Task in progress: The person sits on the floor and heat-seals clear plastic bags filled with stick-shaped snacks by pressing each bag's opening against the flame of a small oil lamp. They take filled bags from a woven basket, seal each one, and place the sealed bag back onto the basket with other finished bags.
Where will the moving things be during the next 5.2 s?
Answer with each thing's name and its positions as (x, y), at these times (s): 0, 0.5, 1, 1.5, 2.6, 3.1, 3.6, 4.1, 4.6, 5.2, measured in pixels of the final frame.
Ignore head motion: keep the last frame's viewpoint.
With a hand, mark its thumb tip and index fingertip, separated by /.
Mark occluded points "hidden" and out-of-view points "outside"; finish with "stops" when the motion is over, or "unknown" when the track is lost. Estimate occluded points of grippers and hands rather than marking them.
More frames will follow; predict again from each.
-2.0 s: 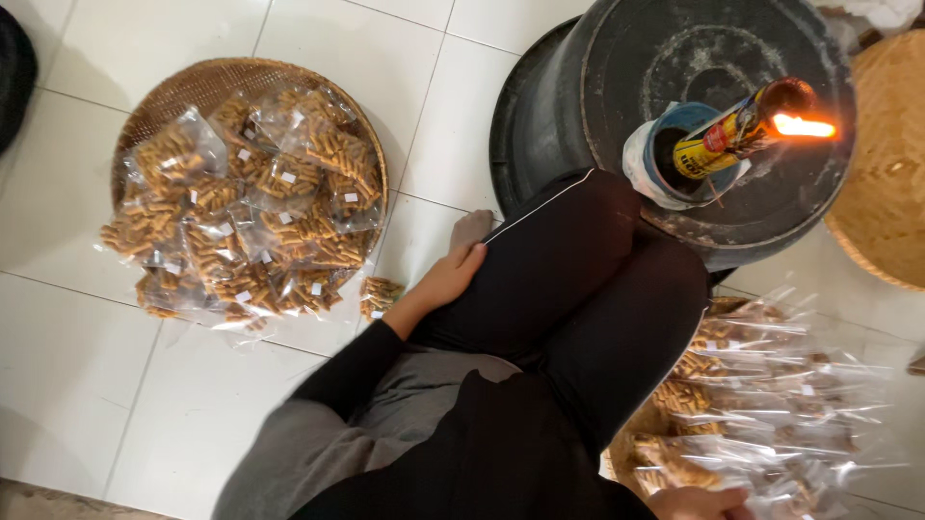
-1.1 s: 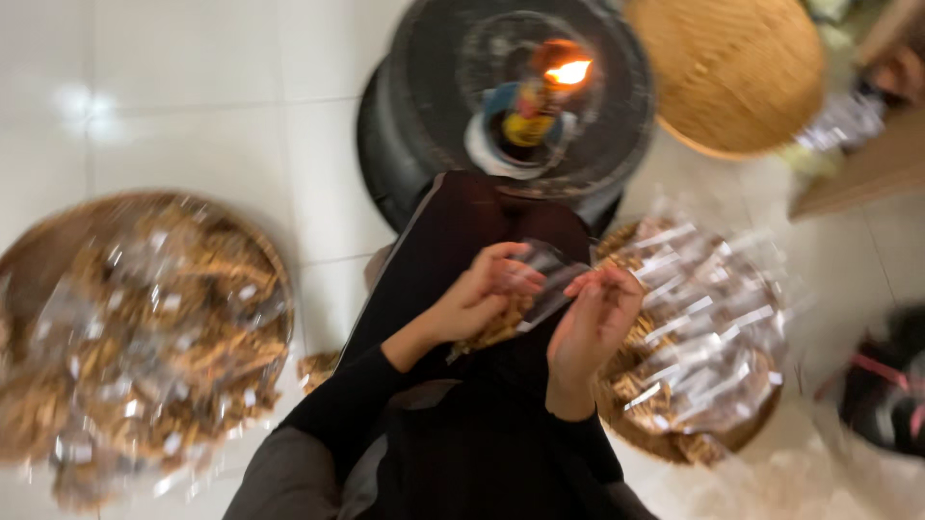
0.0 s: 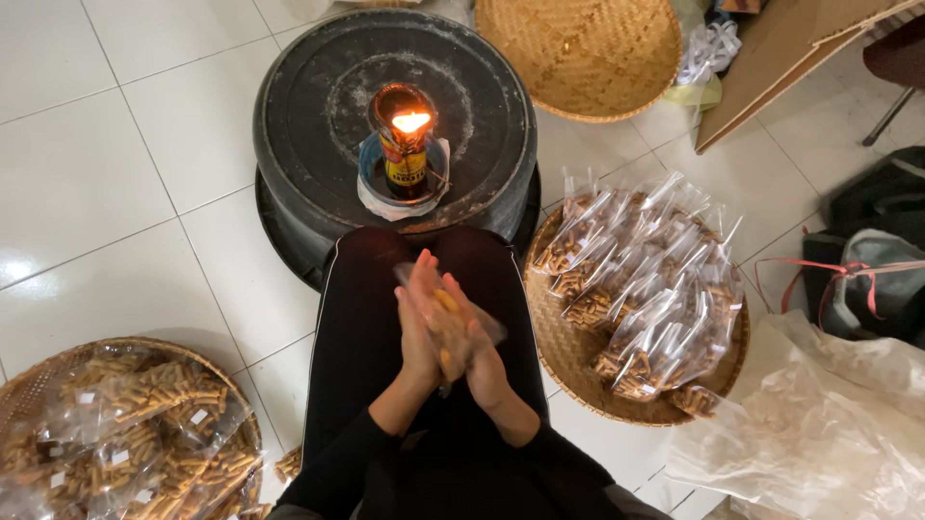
clear plastic bag of stick snacks: (449, 321) (468, 309) (466, 326) (454, 325) (449, 306) (452, 313) (446, 316) (449, 345) (436, 285) (422, 226)
left hand: (416, 299)/(435, 264) (458, 290)/(442, 260) (448, 295)/(452, 286) (417, 297)/(421, 278) (420, 260)/(421, 256) (443, 258)/(438, 257) (421, 266)/(423, 267) (432, 295)/(432, 282) (423, 238)/(423, 236) (409, 195)/(412, 192)
right hand: (486, 314)/(453, 291) (467, 304)/(434, 295) (516, 286)/(495, 272) (501, 282)/(508, 268) (471, 248)/(474, 255) (461, 255)/(459, 252) (447, 259)/(450, 261) (452, 282)/(461, 280) (452, 226)/(449, 235) (448, 183)/(429, 201)

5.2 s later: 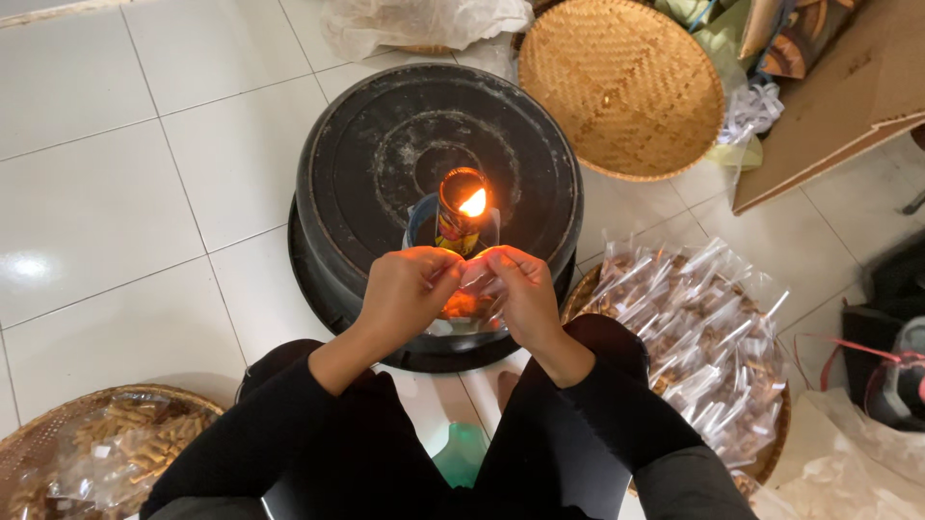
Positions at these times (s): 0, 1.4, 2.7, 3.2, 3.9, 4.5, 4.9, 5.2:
clear plastic bag of stick snacks: (467, 299) (441, 280) (447, 310) (449, 310) (454, 308) stops
left hand: (458, 270)/(460, 264) (430, 249)/(429, 253) (435, 230)/(433, 239) (434, 229)/(435, 237) (437, 226)/(438, 235) (435, 226)/(436, 235) (433, 227)/(436, 232) (427, 230)/(429, 238)
right hand: (495, 253)/(474, 270) (468, 252)/(457, 252) (477, 234)/(471, 239) (478, 233)/(472, 237) (483, 230)/(475, 235) stops

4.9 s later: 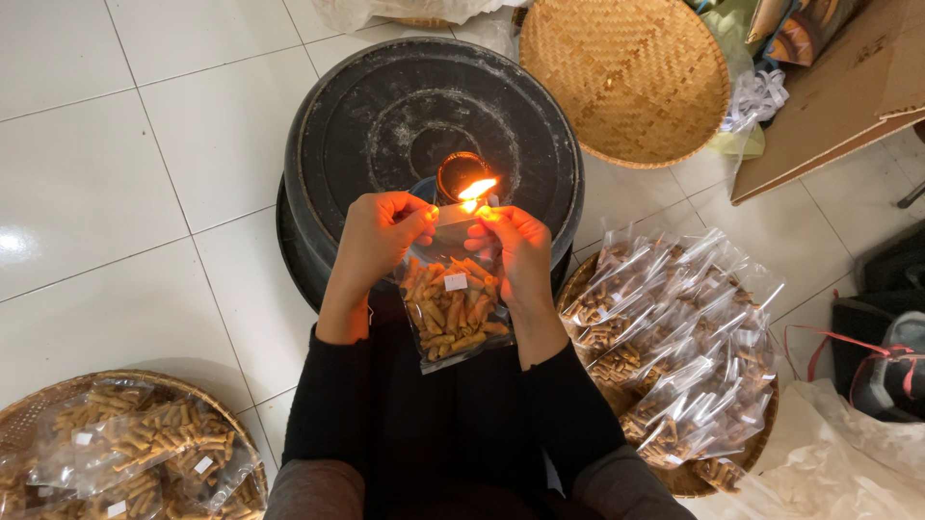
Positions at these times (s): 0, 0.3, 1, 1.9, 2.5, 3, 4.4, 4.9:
clear plastic bag of stick snacks: (455, 293) (455, 295) (458, 293) (472, 288) (479, 288) (478, 286) (483, 285) (489, 282)
left hand: (429, 213)/(432, 218) (423, 216)/(425, 224) (425, 214)/(427, 220) (430, 213)/(431, 217) (436, 212)/(437, 211) (436, 212)/(436, 205) (428, 213)/(426, 180) (437, 211)/(428, 177)
right hand: (491, 214)/(481, 218) (487, 216)/(478, 219) (496, 213)/(486, 217) (509, 212)/(502, 213) (513, 213)/(507, 213) (514, 210)/(507, 212) (522, 210)/(516, 210) (530, 211)/(524, 211)

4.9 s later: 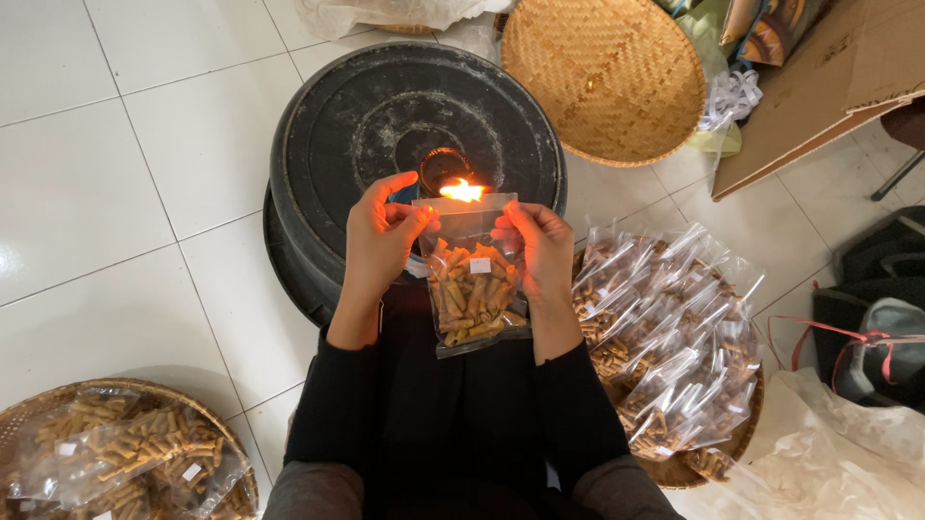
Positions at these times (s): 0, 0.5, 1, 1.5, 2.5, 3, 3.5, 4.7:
clear plastic bag of stick snacks: (476, 279) (485, 281) (490, 278) (495, 280) (503, 280) (505, 279) (506, 278) (497, 273)
left hand: (422, 210)/(413, 176) (427, 213)/(417, 178) (436, 214)/(414, 176) (443, 216)/(416, 183) (453, 212)/(421, 198) (451, 212)/(420, 202) (455, 211)/(423, 201) (448, 204)/(415, 196)
right hand: (515, 208)/(509, 208) (524, 209)/(517, 209) (532, 209)/(525, 209) (536, 213)/(529, 213) (548, 216)/(541, 215) (548, 216)/(542, 216) (551, 215)/(544, 216) (545, 210)/(538, 211)

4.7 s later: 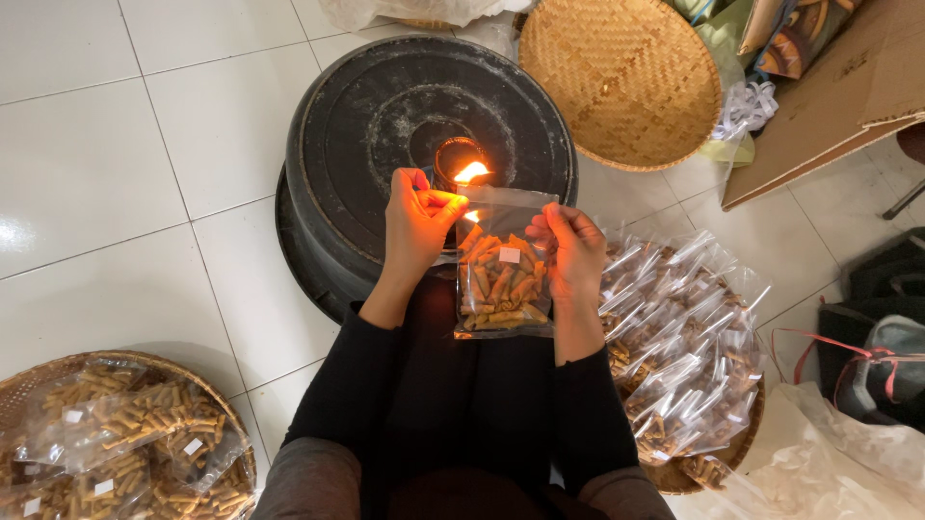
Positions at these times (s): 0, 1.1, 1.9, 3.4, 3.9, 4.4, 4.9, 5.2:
clear plastic bag of stick snacks: (504, 267) (477, 262) (448, 265) (419, 353) (431, 354) (436, 355) (438, 360) (440, 375)
left hand: (460, 196)/(428, 187) (424, 193)/(391, 188) (387, 201)/(351, 198) (387, 310)/(350, 348) (378, 318)/(330, 352) (380, 327)/(328, 355) (377, 337)/(326, 359) (389, 349)/(331, 374)
right hand: (555, 208)/(548, 209) (526, 200)/(518, 199) (491, 194)/(484, 196) (408, 385)/(397, 290) (449, 328)/(445, 255) (491, 273)/(482, 241) (485, 278)/(462, 265) (456, 325)/(461, 289)

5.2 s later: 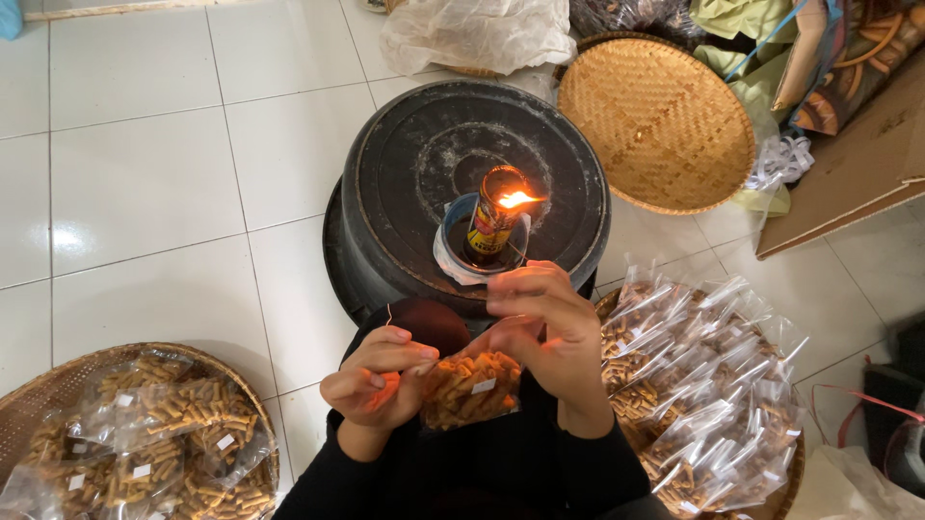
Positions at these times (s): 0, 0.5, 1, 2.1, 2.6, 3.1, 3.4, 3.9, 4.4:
clear plastic bag of stick snacks: (473, 383) (457, 405) (446, 392) hidden (123, 412) hidden hidden hidden hidden
clear plastic bag of stick snacks: hidden hidden hidden hidden (730, 474) (752, 490) (653, 411) (548, 395) (506, 395)
left hand: (425, 356)/(370, 373) (437, 364)/(396, 381) (406, 368)/(359, 360) unknown
right hand: (491, 336)/(498, 302) (443, 383)/(445, 354) (482, 340)/(482, 328) (700, 455)/(740, 496) (729, 468)/(760, 478) (784, 497)/(776, 512) (700, 439)/(701, 454) (578, 352)/(532, 328) (537, 395)/(493, 344)

